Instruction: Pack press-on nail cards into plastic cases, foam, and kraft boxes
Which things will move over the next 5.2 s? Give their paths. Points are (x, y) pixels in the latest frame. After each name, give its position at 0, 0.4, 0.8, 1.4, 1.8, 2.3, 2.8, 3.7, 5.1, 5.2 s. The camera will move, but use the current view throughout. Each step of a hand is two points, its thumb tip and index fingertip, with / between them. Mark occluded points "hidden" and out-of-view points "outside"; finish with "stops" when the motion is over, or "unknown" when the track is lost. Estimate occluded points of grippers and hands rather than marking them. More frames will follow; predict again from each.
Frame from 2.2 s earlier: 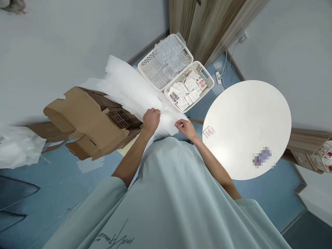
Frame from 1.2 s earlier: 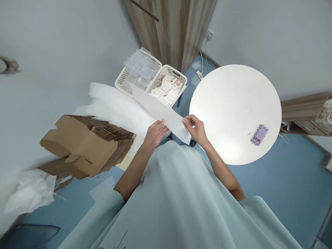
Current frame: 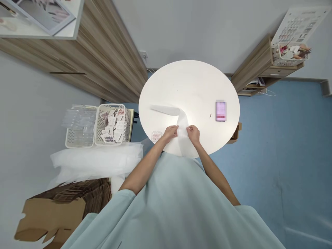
white foam wrap sheet: (181, 123) (172, 120) (173, 119) (178, 121) (173, 117) (181, 115) (181, 117) (183, 118) (177, 112) (176, 112)
clear plastic case with nail card: (157, 136) (157, 136) (157, 136) (157, 136) (157, 136) (157, 136) (157, 136) (168, 136) hidden hidden
left hand: (180, 125)/(178, 127) (178, 129)/(177, 131) (176, 127)/(173, 129) (169, 126)/(167, 126) (167, 128)/(165, 127) (170, 129)/(170, 128) (167, 133)/(170, 129) (167, 140)/(170, 130) (171, 133)/(171, 136) (171, 134)/(171, 135)
right hand: (187, 128)/(187, 129) (177, 127)/(178, 127) (182, 123)/(183, 124) (190, 126)/(190, 128) (187, 119)/(187, 121) (190, 123)/(193, 123) (192, 136)/(194, 137) (194, 140)/(196, 140) (172, 142)/(168, 140) (172, 142)/(168, 142)

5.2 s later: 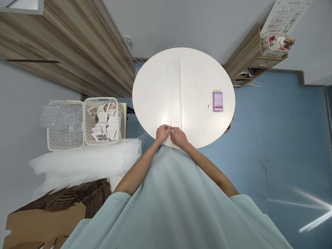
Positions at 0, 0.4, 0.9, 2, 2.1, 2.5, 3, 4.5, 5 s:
white foam wrap sheet: (175, 104) (175, 104) (175, 107) (173, 112) (173, 112) (172, 109) (172, 108) (171, 111) (172, 114)
left hand: (170, 127)/(171, 128) (168, 128)/(169, 129) (168, 127)/(168, 123) (173, 136)/(175, 130) (173, 133)/(174, 130) (170, 127)/(167, 124) (170, 125)/(171, 116) (169, 122)/(166, 121) (172, 129)/(174, 122)
right hand: (172, 135)/(169, 135) (176, 130)/(175, 130) (177, 128)/(178, 130) (182, 134)/(177, 129) (181, 132)/(177, 128) (178, 124)/(178, 124) (178, 123)/(178, 120) (178, 121)/(178, 119) (176, 130)/(173, 122)

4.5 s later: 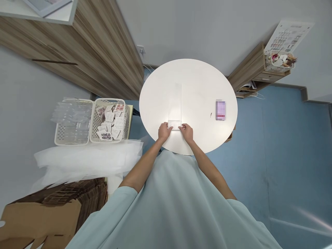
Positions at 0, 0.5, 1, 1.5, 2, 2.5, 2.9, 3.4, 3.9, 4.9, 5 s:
white foam wrap sheet: (175, 116) (175, 119) (175, 123) (174, 120) (175, 122) (175, 130) (175, 125) (178, 120) (176, 131) (175, 125) (175, 126)
left hand: (172, 127)/(169, 126) (174, 134)/(176, 127) (174, 134)/(172, 131) (171, 127)/(169, 124) (172, 132)/(175, 124) (172, 143)/(173, 133) (172, 129)/(169, 135) (173, 127)/(177, 119) (175, 144)/(176, 133) (172, 127)/(174, 122) (172, 127)/(176, 123)
right hand: (180, 127)/(181, 125) (178, 135)/(176, 127) (178, 134)/(177, 130) (180, 126)/(180, 122) (179, 130)/(177, 124) (177, 144)/(177, 134) (180, 131)/(180, 133) (177, 127)/(177, 120) (178, 143)/(177, 134) (177, 129)/(175, 122) (176, 131)/(175, 123)

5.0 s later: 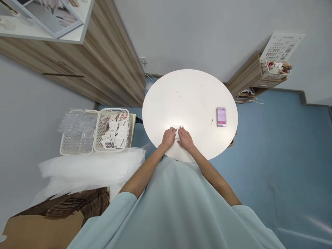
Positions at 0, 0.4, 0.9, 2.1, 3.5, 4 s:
white foam wrap sheet: (177, 133) (176, 142) (177, 135) (161, 141) stops
kraft cardboard mailer box: (43, 232) (43, 232) (43, 232) (43, 232) (43, 232) (44, 241)
left hand: (174, 134)/(178, 130) (173, 147)/(177, 139) (177, 137)/(174, 138) (156, 141)/(156, 140) (100, 214)/(97, 207) (77, 238)/(80, 229)
right hand: (178, 139)/(177, 130) (175, 147)/(177, 141) (180, 136)/(179, 133) (162, 148)/(162, 141) (126, 207)/(127, 191) (95, 236)/(89, 225)

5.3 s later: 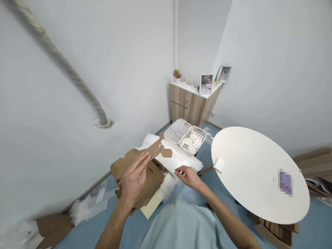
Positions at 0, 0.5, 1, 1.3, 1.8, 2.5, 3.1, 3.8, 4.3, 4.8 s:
kraft cardboard mailer box: (148, 154) (241, 148) (262, 168) (254, 173) (252, 173) (253, 173) (253, 173) (255, 172) (254, 172) (256, 173)
left hand: (146, 165)/(154, 155) (236, 162)/(254, 160) (252, 182)/(261, 185) (246, 186)/(252, 189) (238, 182)/(240, 182) (237, 177)/(239, 168) (240, 174)/(241, 172) (250, 177)/(244, 173) (242, 176)/(241, 177) (241, 175)/(240, 176)
right hand: (177, 172)/(175, 174) (260, 165)/(255, 174) (287, 187)/(281, 195) (277, 191)/(274, 197) (261, 176)/(263, 170) (254, 191)/(259, 173) (256, 187)/(258, 174) (254, 188)/(257, 174) (255, 188)/(258, 174) (273, 194)/(271, 196)

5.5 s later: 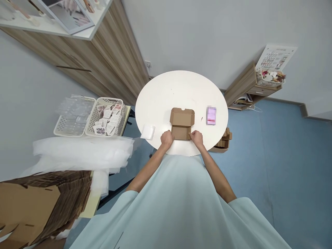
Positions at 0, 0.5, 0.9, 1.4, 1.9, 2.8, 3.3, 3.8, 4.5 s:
white foam wrap sheet: (148, 132) (148, 132) (149, 132) (150, 132) (171, 129) (181, 132) stops
left hand: (170, 136)/(171, 136) (170, 136)/(171, 137) (157, 132)/(153, 131) (151, 134)/(145, 132) (166, 131)/(167, 126) unknown
right hand: (190, 133)/(190, 135) (192, 136)/(191, 136) (191, 134)/(193, 138) (190, 136)/(191, 140) (184, 133)/(184, 126) (185, 134)/(185, 130) (184, 136)/(184, 134) (184, 137)/(184, 134) (193, 121)/(196, 119)

